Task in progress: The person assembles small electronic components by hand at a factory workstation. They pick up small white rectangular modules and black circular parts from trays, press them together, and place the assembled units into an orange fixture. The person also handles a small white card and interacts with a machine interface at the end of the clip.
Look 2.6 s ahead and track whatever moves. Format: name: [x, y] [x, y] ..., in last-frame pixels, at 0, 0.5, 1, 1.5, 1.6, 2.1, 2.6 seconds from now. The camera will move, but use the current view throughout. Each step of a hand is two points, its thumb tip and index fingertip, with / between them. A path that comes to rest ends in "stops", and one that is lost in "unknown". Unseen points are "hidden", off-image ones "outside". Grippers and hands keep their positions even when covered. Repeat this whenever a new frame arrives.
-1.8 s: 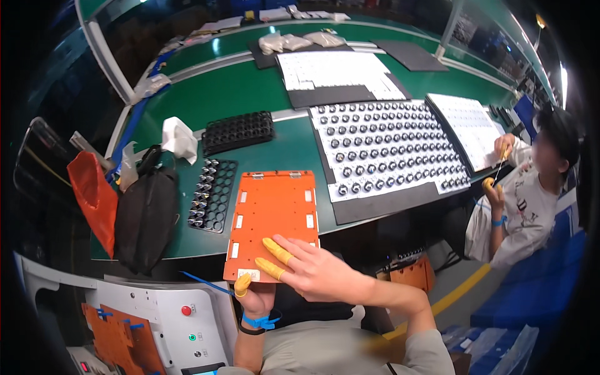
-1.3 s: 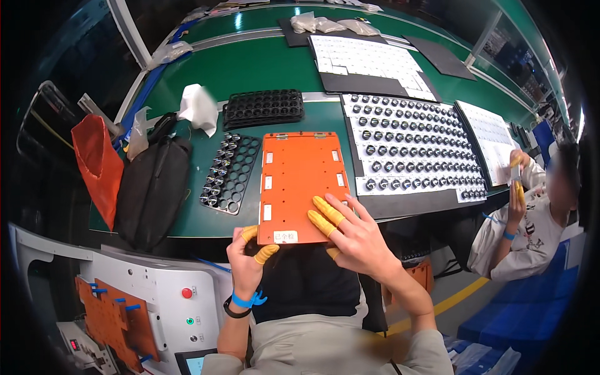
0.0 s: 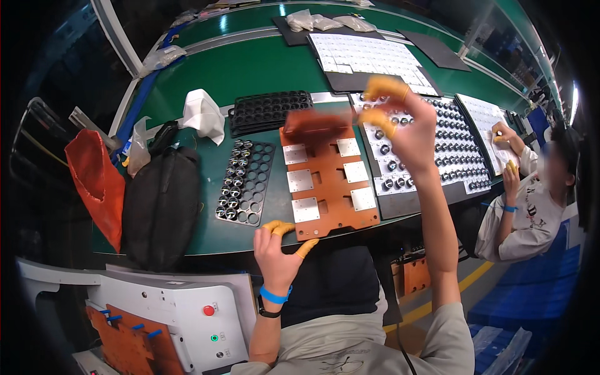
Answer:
orange hinged fixture: [328, 178] [324, 143] stops
white board with black lens: [348, 147] [348, 147] [349, 147] [339, 139] [324, 164] [327, 181] [327, 181]
white board with black lens: [355, 172] [355, 172] [355, 172] [355, 175] [355, 176] [355, 179] [470, 182]
right hand: [362, 113]/[372, 90] [342, 93]/[343, 88] [358, 148]/[364, 150] [340, 146]/[346, 148] [337, 169]/[341, 169] [350, 183]/[362, 172] [462, 188]/[466, 176]

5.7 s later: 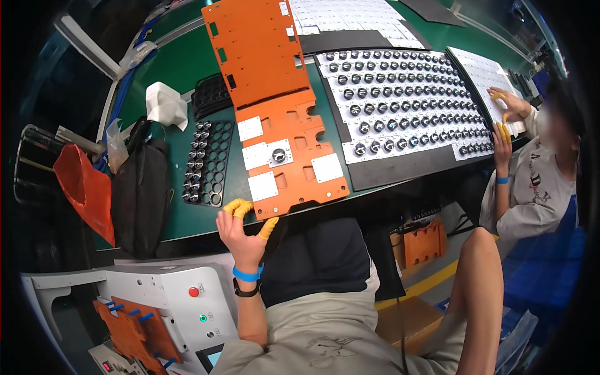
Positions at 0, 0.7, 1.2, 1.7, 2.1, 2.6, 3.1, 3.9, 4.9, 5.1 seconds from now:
white board with black lens: [278, 154] [278, 154] [278, 154] [278, 154] [276, 154] [351, 174] [452, 155] [454, 153] stops
left hand: [279, 219]/[250, 207] [278, 218]/[249, 206] [279, 219]/[250, 207] [281, 220]/[251, 208] [275, 216]/[249, 205] [269, 218]/[244, 206] [267, 222]/[240, 207] [271, 222]/[243, 206] [253, 182]/[247, 190] [265, 179]/[254, 183]
right hand: outside [413, 346]/[437, 360] unknown

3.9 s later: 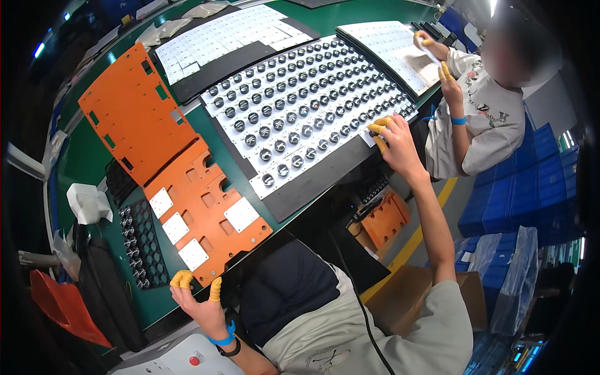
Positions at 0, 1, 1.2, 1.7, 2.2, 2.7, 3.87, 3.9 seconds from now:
white board with black lens: [241, 214] [240, 214] [237, 215] [226, 220] [275, 205] [364, 144] stops
white board with black lens: [193, 254] [191, 254] [187, 250] [205, 235] [205, 238] [209, 242] stops
left hand: [221, 278]/[190, 273] [186, 251]/[185, 259] [192, 247]/[185, 255] [216, 245]/[205, 245] [214, 243]/[200, 231] [219, 245]/[202, 242] [219, 266]/[184, 267] [218, 264]/[184, 266]
right hand: [381, 139]/[376, 128] [252, 202]/[265, 198] [247, 198]/[262, 194] [256, 209]/[254, 202] [290, 198]/[288, 183] [372, 147]/[368, 135] [215, 249]/[212, 230] [222, 245]/[219, 227]

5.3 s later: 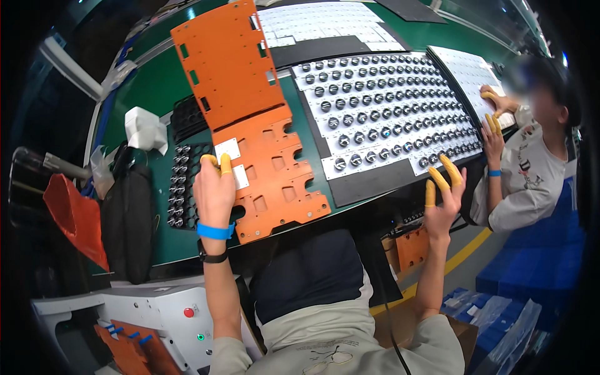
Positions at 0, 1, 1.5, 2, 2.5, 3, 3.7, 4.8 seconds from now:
white board with black lens: [238, 177] [308, 254] [289, 234] [285, 233] [318, 236] [388, 190] [400, 173] hidden
white board with black lens: [227, 150] [328, 211] [410, 172] [410, 167] [415, 165] [415, 165] hidden hidden
left hand: [223, 159]/[215, 163] [315, 202]/[328, 198] [282, 189]/[284, 179] [277, 188]/[283, 178] [321, 197]/[344, 188] [330, 202]/[324, 177] [323, 191]/[289, 160] [327, 204]/[290, 172]
right hand: [432, 181]/[433, 168] [328, 220]/[342, 197] [410, 178]/[417, 166] [410, 172]/[419, 160] [324, 249]/[340, 217] [387, 200]/[398, 184] [403, 177]/[409, 164] [359, 47]/[377, 47]

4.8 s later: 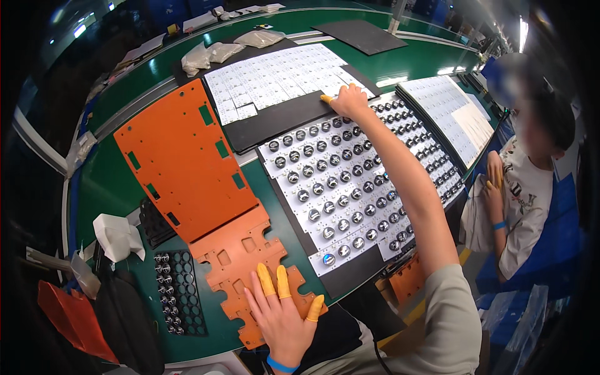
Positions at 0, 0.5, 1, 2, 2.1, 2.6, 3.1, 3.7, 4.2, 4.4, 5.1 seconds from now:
small stack of white circuit boards: [334, 95] [335, 87] [337, 86] [304, 143] [290, 248] [287, 291] [244, 290] [248, 294] stops
right hand: [326, 98]/[343, 94] [333, 90]/[341, 91] [337, 91]/[339, 86] [311, 165]/[296, 148] [316, 252]/[297, 246] [298, 296]/[297, 272] [336, 100]/[347, 99] [334, 105]/[346, 104] [342, 99]/[342, 97] [340, 101]/[340, 98] [338, 92]/[338, 86]

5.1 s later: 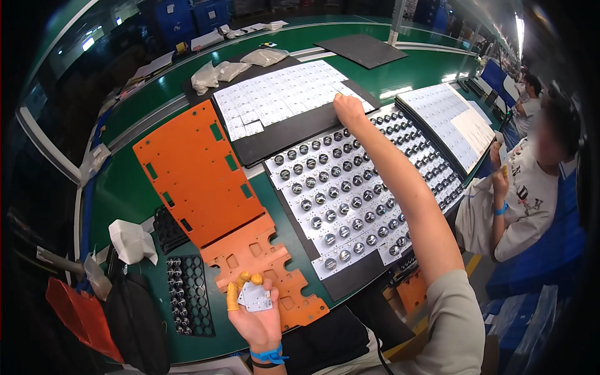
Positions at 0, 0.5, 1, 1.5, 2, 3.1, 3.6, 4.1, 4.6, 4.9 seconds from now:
small white circuit board: [367, 107] [360, 101] [362, 101] [360, 99] [353, 96] [351, 95] [361, 91] [356, 87] [367, 84] [327, 148]
left hand: [230, 285]/[242, 273] [228, 287]/[242, 278] [226, 287]/[239, 277] [230, 289]/[235, 280] [234, 289]/[248, 282] [237, 290]/[252, 289] [238, 291]/[254, 293] [231, 292]/[255, 293] [242, 292]/[263, 285] [243, 279]/[262, 269]
right hand: [342, 107]/[342, 101] [366, 102]/[365, 100] [367, 106]/[366, 103] [369, 98]/[368, 96] [360, 102]/[364, 97] [359, 102]/[361, 96] [367, 88]/[371, 83] [365, 86]/[365, 84] [370, 82]/[368, 79] [354, 151]/[337, 146]

